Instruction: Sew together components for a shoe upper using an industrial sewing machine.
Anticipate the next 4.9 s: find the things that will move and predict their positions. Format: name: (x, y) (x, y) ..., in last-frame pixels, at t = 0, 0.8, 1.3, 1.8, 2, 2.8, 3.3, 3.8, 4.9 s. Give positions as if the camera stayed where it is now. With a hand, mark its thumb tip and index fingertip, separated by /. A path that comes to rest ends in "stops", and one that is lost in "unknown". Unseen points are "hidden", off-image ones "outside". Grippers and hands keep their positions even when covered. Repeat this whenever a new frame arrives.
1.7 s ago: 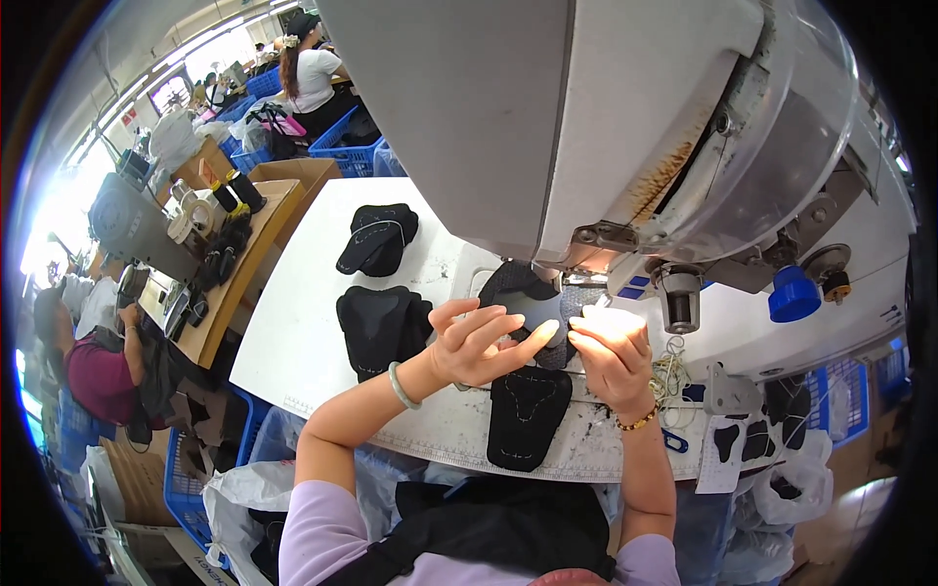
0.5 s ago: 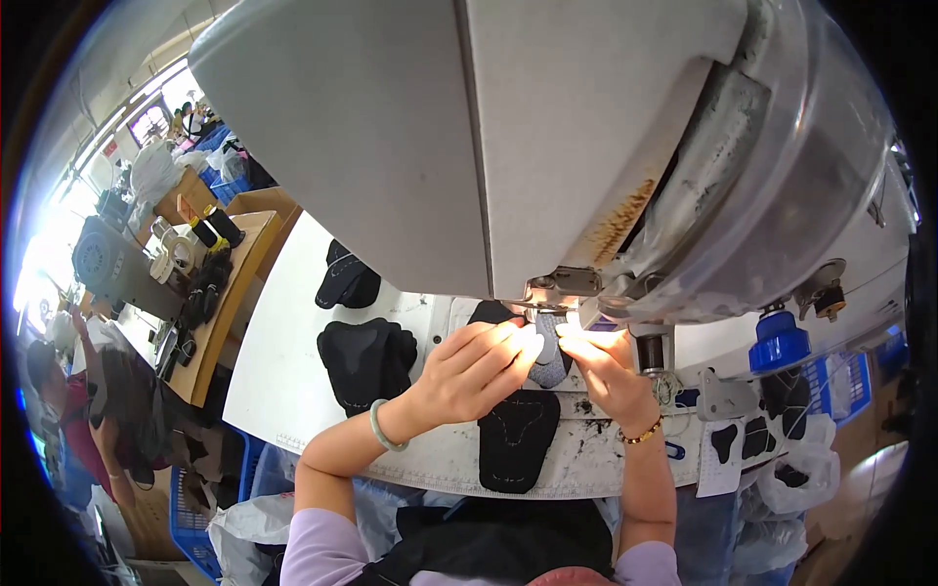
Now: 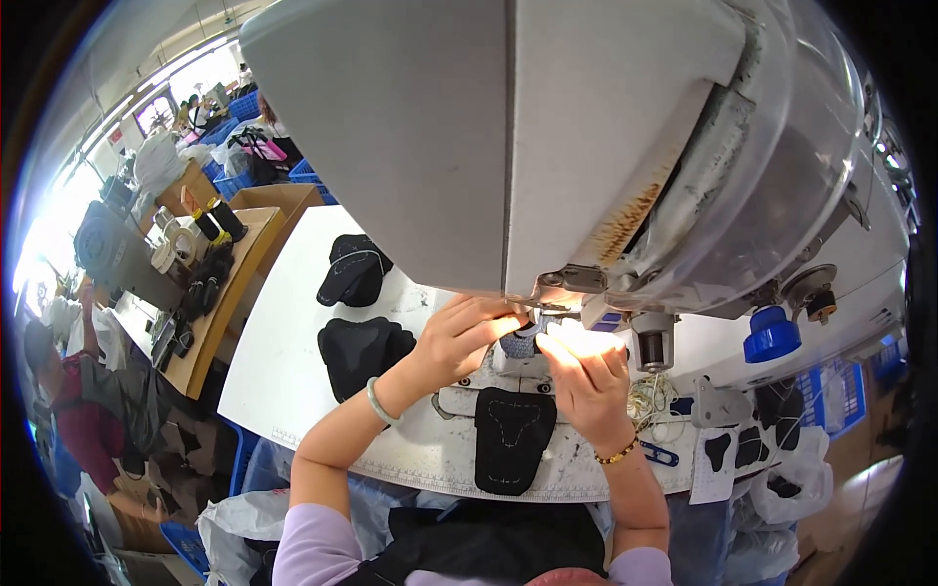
black mesh shoe tongue with patch: (522, 337) (531, 330) (540, 328) (534, 325) (502, 333) (533, 355) (533, 349) (526, 341) (488, 325)
left hand: (495, 336)/(514, 320) (503, 336)/(514, 319) (490, 340)/(515, 324) (501, 352)/(520, 331) (492, 344)/(509, 315) (494, 370)/(524, 335) (506, 353)/(522, 326) (504, 336)/(516, 318) (499, 296)/(515, 293)
right hand: (554, 362)/(538, 345) (552, 349)/(554, 335) (544, 356)/(545, 341) (548, 350)/(548, 335) (554, 347)/(553, 327) (540, 380)/(545, 374) (551, 375)/(547, 368) (559, 359)/(545, 344) (555, 344)/(552, 324)

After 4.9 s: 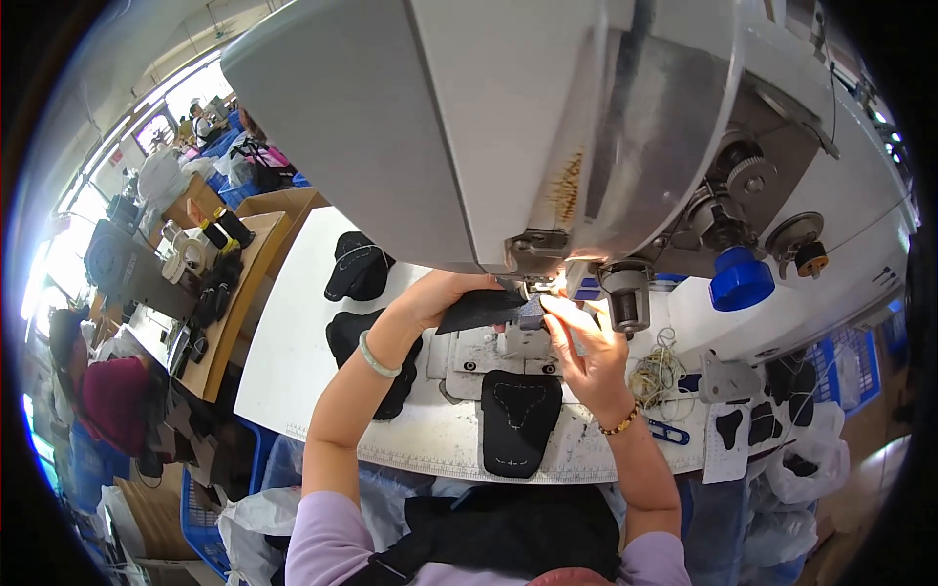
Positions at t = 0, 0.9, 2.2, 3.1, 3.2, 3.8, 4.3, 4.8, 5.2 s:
black mesh shoe tongue with patch: (490, 309) (514, 328) (534, 330) (524, 324) (520, 322) (366, 355) stops
black mesh shoe tongue: (519, 422) (519, 422) (519, 422) (519, 422) (519, 422) (519, 422) (516, 428) (515, 418) (516, 374)
small black Y-shaped patch: (611, 334) (611, 334) (611, 334) (611, 334) (611, 334) (610, 338) (519, 418) (524, 412) (520, 373)
left hand: (496, 279)/(513, 276) (505, 307)/(515, 306) (534, 320)/(532, 315) (503, 293)/(516, 293) (493, 283)/(504, 279) (333, 335)/(308, 309) (505, 401)/(509, 369) (514, 396)/(507, 384) (527, 366)/(526, 341)
right hand: (554, 324)/(549, 304) (551, 345)/(537, 336) (584, 340)/(573, 327) (651, 285)/(654, 276) (650, 278)/(650, 270) (617, 343)/(628, 324) (529, 424)/(536, 413) (528, 421)/(534, 409) (540, 366)/(562, 362)

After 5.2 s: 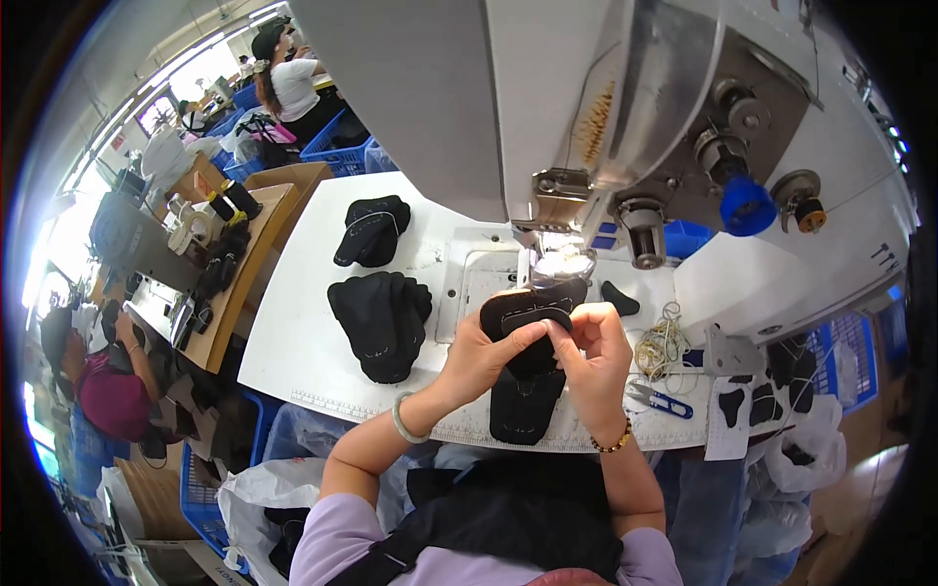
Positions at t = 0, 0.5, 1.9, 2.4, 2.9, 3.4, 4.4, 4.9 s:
black mesh shoe tongue: (528, 331) (526, 330) (535, 290) (536, 287) (526, 285) (535, 281) stops
small black Y-shaped patch: (533, 327) (532, 320) (523, 266) (517, 264) (505, 253) (512, 256) (494, 262) (504, 270)
left hand: (537, 327)/(536, 304) (533, 321)/(539, 314) (515, 245)/(523, 239) (527, 267)/(528, 269) (522, 259)/(530, 250) (513, 253)/(520, 240) (521, 257)/(529, 255) (494, 240)/(508, 239)
right hand: (550, 328)/(571, 324) (553, 315)/(566, 313) (550, 312)/(546, 278) (550, 313)/(546, 279) (560, 319)/(539, 275) (588, 311)/(567, 283) (602, 293)/(597, 270) (600, 268)/(602, 257)

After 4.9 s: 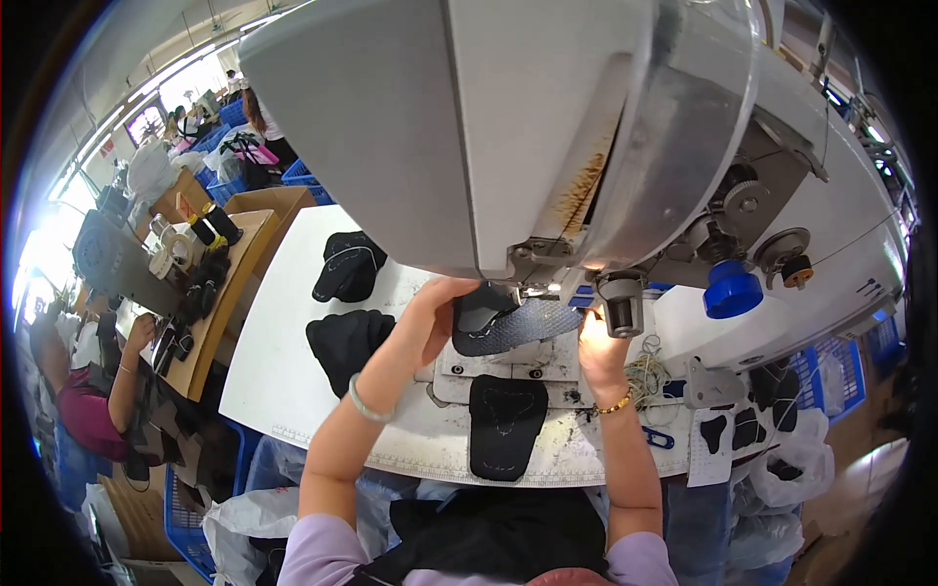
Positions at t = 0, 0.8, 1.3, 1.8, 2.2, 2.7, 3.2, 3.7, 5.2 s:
black mesh shoe tongue: (511, 322) (508, 327) (502, 325) (504, 324) (520, 327) (525, 329) (512, 319) (512, 315) (482, 324)
small black Y-shaped patch: (481, 312) (505, 327) (499, 321) (500, 322) (511, 317) (525, 319) hidden hidden hidden
left hand: (470, 282)/(484, 280) (501, 314)/(504, 309) (445, 337)/(448, 327) (495, 351)/(510, 345) (502, 356)/(522, 338) (496, 346)/(520, 322) (484, 321)/(504, 304) (481, 311)/(494, 293) (472, 326)/(492, 297)
right hand: (577, 305)/(580, 295) (563, 337)/(575, 325) (556, 346)/(537, 335) (555, 344)/(543, 339) (558, 352)/(553, 344) (554, 350)/(547, 341) (533, 345)/(530, 329) (537, 335)/(535, 319) (542, 327)/(538, 308)

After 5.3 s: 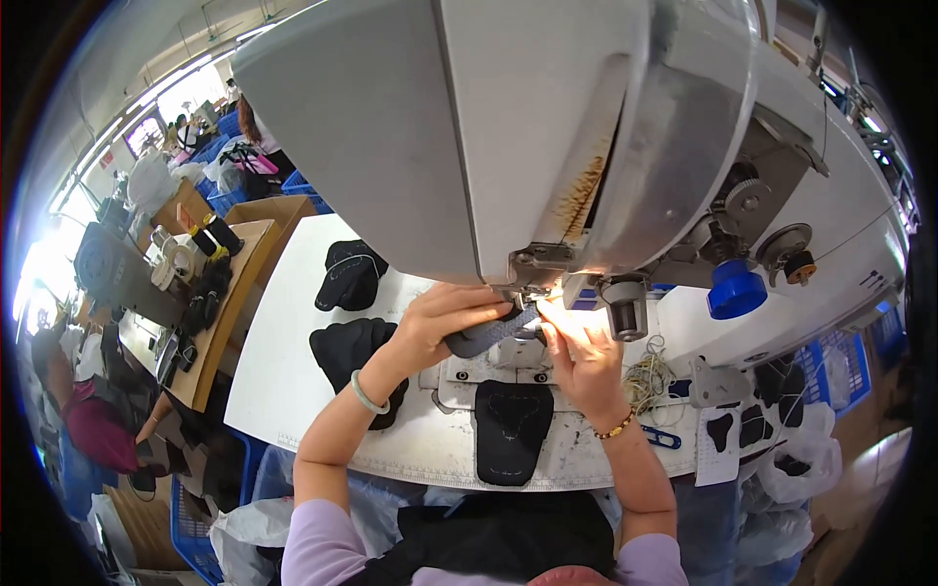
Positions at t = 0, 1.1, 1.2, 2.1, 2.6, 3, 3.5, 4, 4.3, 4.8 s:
black mesh shoe tongue: (492, 330) (528, 333) (529, 333) (501, 307) (486, 314) (500, 334) (508, 334) (519, 342) (533, 346) (527, 342)
small black Y-shaped patch: hidden hidden hidden hidden hidden hidden (490, 310) (499, 328) (511, 329) (499, 322)
left hand: (477, 332)/(498, 301) (500, 342)/(518, 313) (501, 340)/(519, 312) (469, 283)/(476, 267) (486, 286)/(499, 281) (491, 302)/(500, 295) (499, 316)/(508, 311) (512, 332)/(514, 319) (534, 341)/(533, 336) (526, 324)/(522, 313)
right hand: (550, 330)/(547, 311) (545, 363)/(541, 353) (545, 358)/(541, 349) (542, 335)/(542, 317) (550, 331)/(550, 311) (528, 360)/(514, 348) (544, 357)/(529, 348) (555, 358)/(552, 339) (572, 351)/(562, 338) (579, 346)/(559, 335)

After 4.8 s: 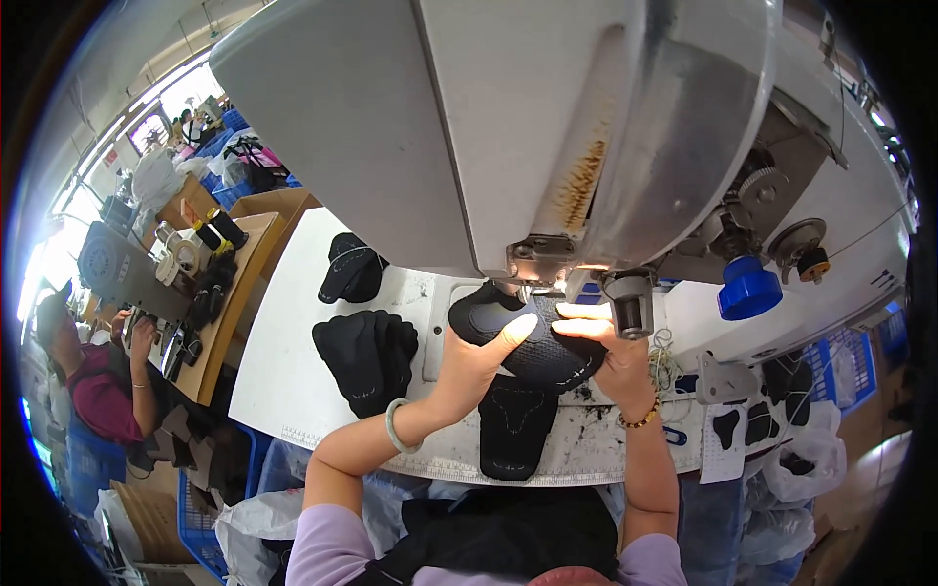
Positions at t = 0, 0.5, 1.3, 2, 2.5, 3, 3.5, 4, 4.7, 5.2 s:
black mesh shoe tongue: (528, 337) (519, 331) (521, 326) (361, 364) stops
black mesh shoe tongue: (514, 429) (514, 429) (514, 429) (514, 429) (515, 433) (511, 421) (523, 376) (524, 372) (505, 356) (526, 337)
small black Y-shaped patch: (500, 316) (494, 296) (492, 292) (355, 343) stops
small black Y-shaped patch: (608, 334) (608, 334) (608, 334) (606, 332) (526, 412) (520, 413) (524, 370) (526, 360) (497, 324) (513, 308)
left hand: (527, 319)/(523, 307) (500, 299)/(516, 302) (492, 285)/(500, 280) (483, 405)/(477, 375) (513, 405)/(511, 380) (520, 397)/(513, 381) (526, 366)/(537, 348) (529, 354)/(537, 352) (490, 311)/(503, 309) (502, 288)/(513, 281)
right hand: (582, 341)/(562, 329) (569, 347)/(543, 327) (632, 289)/(637, 280) (610, 338)/(626, 320) (535, 420)/(541, 404) (534, 420)/(545, 413) (549, 357)/(571, 355) (553, 351)/(575, 348) (536, 371)/(517, 340) (538, 355)/(532, 318)

